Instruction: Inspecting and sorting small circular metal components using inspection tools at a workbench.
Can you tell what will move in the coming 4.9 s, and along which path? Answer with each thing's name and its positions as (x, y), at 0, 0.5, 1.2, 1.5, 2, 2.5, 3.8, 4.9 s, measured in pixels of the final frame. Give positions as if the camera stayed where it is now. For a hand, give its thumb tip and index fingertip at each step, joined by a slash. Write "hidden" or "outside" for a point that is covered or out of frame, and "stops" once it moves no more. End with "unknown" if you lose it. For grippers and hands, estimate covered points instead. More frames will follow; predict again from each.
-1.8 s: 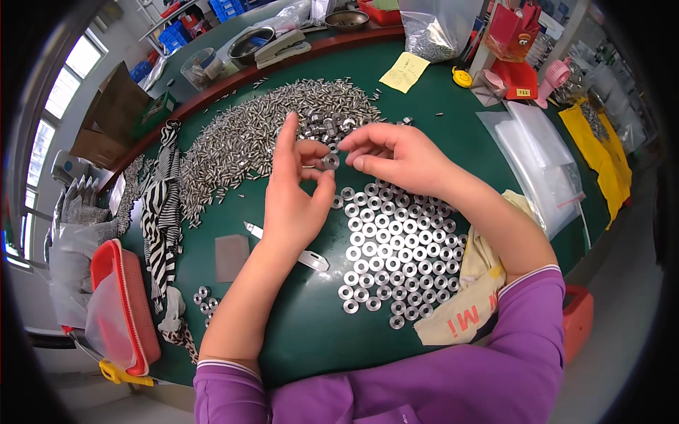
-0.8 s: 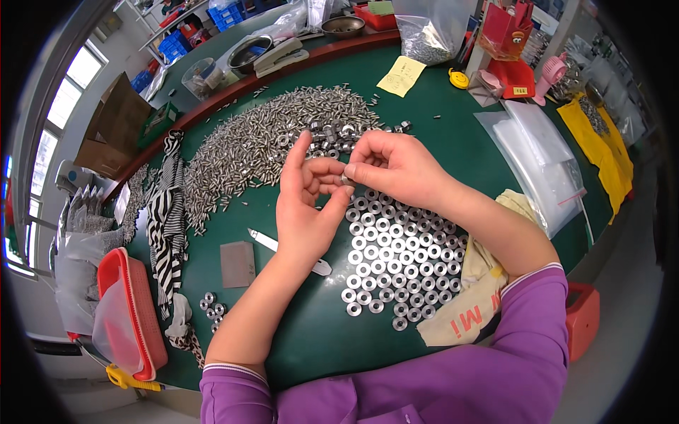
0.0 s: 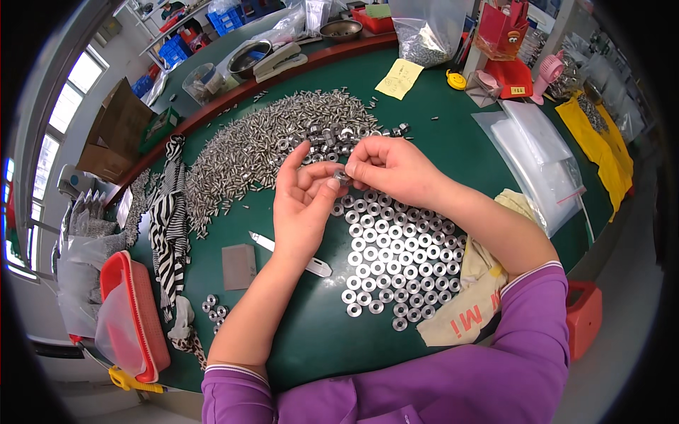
white utility knife: (291, 254) (291, 254) (258, 243) (233, 294) (236, 297) (243, 297) (249, 292) (254, 291)
small metal ring: (342, 176) (240, 170) (214, 266) (216, 278) (213, 282) (214, 287) (218, 284) (218, 283)
left hand: (330, 179)/(308, 144) (228, 182)/(230, 161) (216, 276)/(208, 257) (218, 288)/(203, 271) (220, 290)/(201, 276) (214, 294)/(206, 280) (209, 286)/(215, 273) (214, 285)/(214, 272)
right hand: (348, 168)/(351, 173) (357, 167)/(348, 157) (265, 250)/(248, 229) (238, 298)/(216, 277) (241, 297)/(222, 285) (244, 293)/(225, 287) (245, 289)/(226, 281) (244, 291)/(230, 281)

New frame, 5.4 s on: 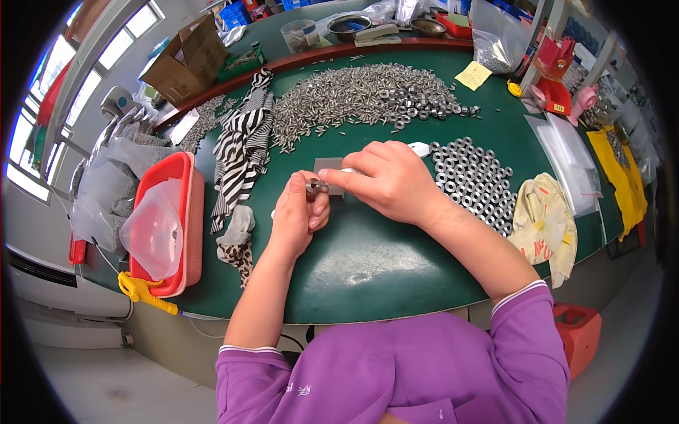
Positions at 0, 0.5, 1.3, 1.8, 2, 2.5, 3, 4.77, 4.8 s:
white utility knife: (380, 162) (365, 194) (371, 219) (373, 229) (380, 231) stops
left hand: (294, 170)/(319, 182) (292, 168)/(322, 193) (264, 179)/(265, 177) (281, 188)/(276, 194) (280, 192)/(277, 196) (327, 158)/(330, 143) (394, 136)/(392, 126) (389, 125)/(394, 112) (392, 130)/(395, 120)
right hand: (352, 181)/(328, 171) (346, 204)/(325, 162) (364, 228)/(350, 220) (367, 239)/(352, 225) (393, 189)/(380, 169) (446, 121)/(442, 112) (443, 130)/(439, 123) (464, 104)/(455, 101) (464, 105)/(455, 103)

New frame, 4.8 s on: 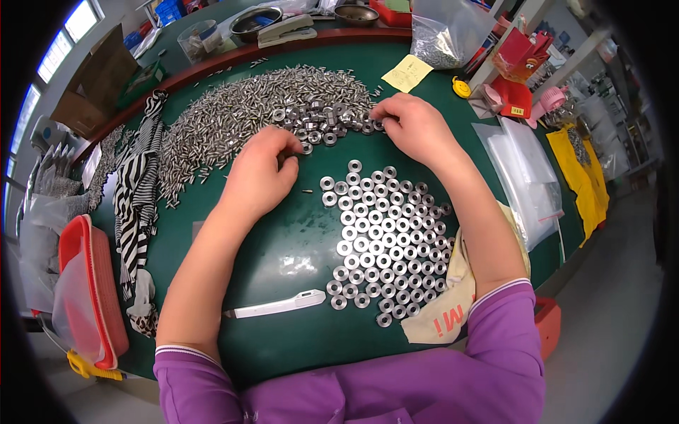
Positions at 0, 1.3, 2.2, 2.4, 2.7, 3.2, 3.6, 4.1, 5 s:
small metal ring: hidden hidden (370, 146) (370, 146) (370, 146) (370, 146) (360, 162) (351, 162) hidden
small metal ring: hidden hidden (390, 123) (388, 124) (381, 129) (382, 145) (372, 158) hidden hidden
small metal ring: hidden hidden hidden hidden hidden (299, 160) (319, 172) (325, 181) (325, 181)
left hand: (291, 163)/(295, 148) (307, 175)/(318, 146) (300, 171)/(303, 163) (299, 170)/(299, 162) (307, 170)/(307, 165) (291, 161)/(299, 152) (303, 168)/(325, 143) (311, 170)/(325, 134) (303, 156)/(304, 149)
right hand: (392, 116)/(380, 113) (365, 168)/(363, 151) (396, 117)/(396, 111) (394, 125)/(392, 115) (388, 135)/(386, 126) (402, 136)/(386, 126) (381, 157)/(363, 150) (357, 165)/(350, 153) (359, 187)/(344, 188)

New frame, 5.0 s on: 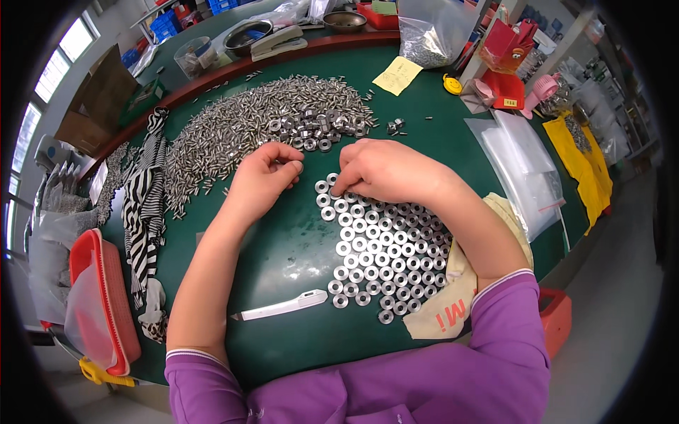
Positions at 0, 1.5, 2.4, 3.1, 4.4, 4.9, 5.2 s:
small metal ring: hidden hidden hidden (398, 133) (370, 155) (370, 155) (357, 174)
small metal ring: hidden hidden hidden hidden (386, 148) (383, 151) (370, 167)
left hand: (299, 164)/(300, 158) (301, 174)/(301, 169) (307, 194)/(320, 180) (307, 196)/(311, 183) (306, 196)/(312, 182) (306, 195)/(314, 173) (310, 196)/(328, 176)
right hand: (354, 190)/(341, 192) (330, 162)/(321, 157) (415, 95)/(406, 87) (404, 135)/(400, 129) (395, 145)/(381, 143) (393, 161)/(374, 146) (391, 163)/(364, 164)

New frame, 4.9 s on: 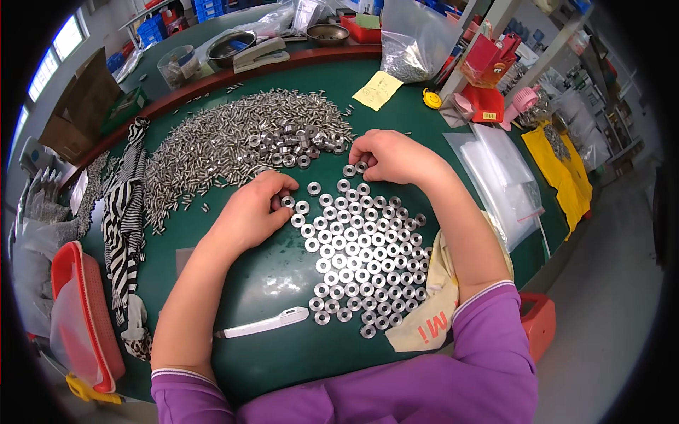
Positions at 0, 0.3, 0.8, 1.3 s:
small metal ring: (349, 171) (336, 189) hidden hidden
small metal ring: (362, 166) (349, 182) hidden hidden
small metal ring: (287, 201) (284, 196) (279, 187) (287, 188)
left hand: (286, 211)/(293, 189) (289, 212)/(308, 192) (279, 197)/(285, 169) (285, 199)/(283, 154)
right hand: (372, 176)/(354, 162) (371, 178)/(343, 180) (360, 154)/(343, 150) (336, 169)/(329, 155)

